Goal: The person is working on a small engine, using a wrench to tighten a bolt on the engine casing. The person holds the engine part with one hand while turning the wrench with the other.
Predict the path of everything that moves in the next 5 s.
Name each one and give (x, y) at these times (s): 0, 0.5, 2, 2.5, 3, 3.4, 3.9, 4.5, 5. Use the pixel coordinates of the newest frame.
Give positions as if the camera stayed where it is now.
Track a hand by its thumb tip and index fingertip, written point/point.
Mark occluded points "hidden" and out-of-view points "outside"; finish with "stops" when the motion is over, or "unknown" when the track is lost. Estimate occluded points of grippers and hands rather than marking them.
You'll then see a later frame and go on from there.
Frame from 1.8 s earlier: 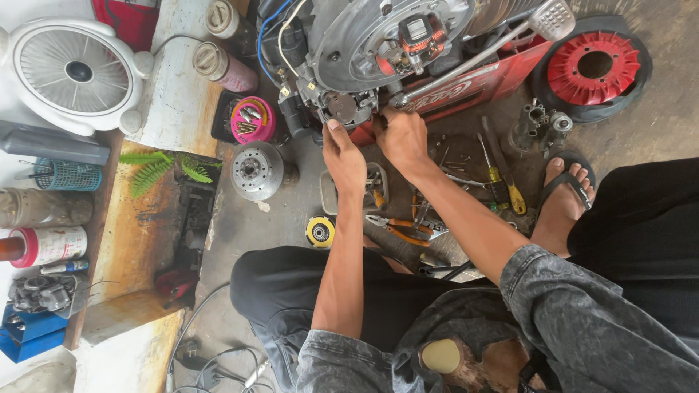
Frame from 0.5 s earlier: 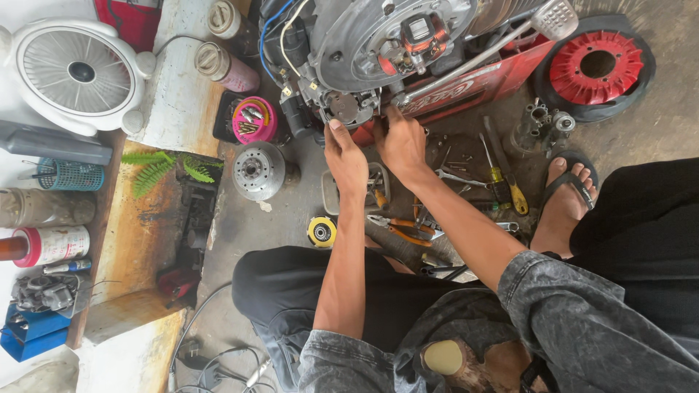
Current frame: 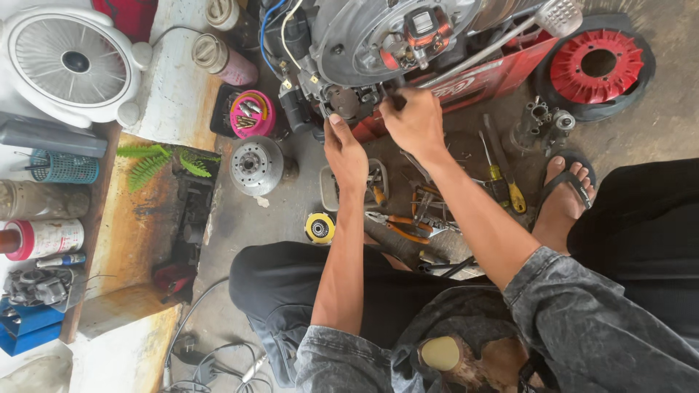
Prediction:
right hand: (384, 104)/(385, 106) (381, 125)/(384, 119) (378, 121)/(386, 113) (377, 118)/(384, 108) (377, 126)/(377, 116) (378, 120)/(376, 121) (377, 114)/(371, 123) (378, 114)/(380, 122) (382, 123)/(379, 121)

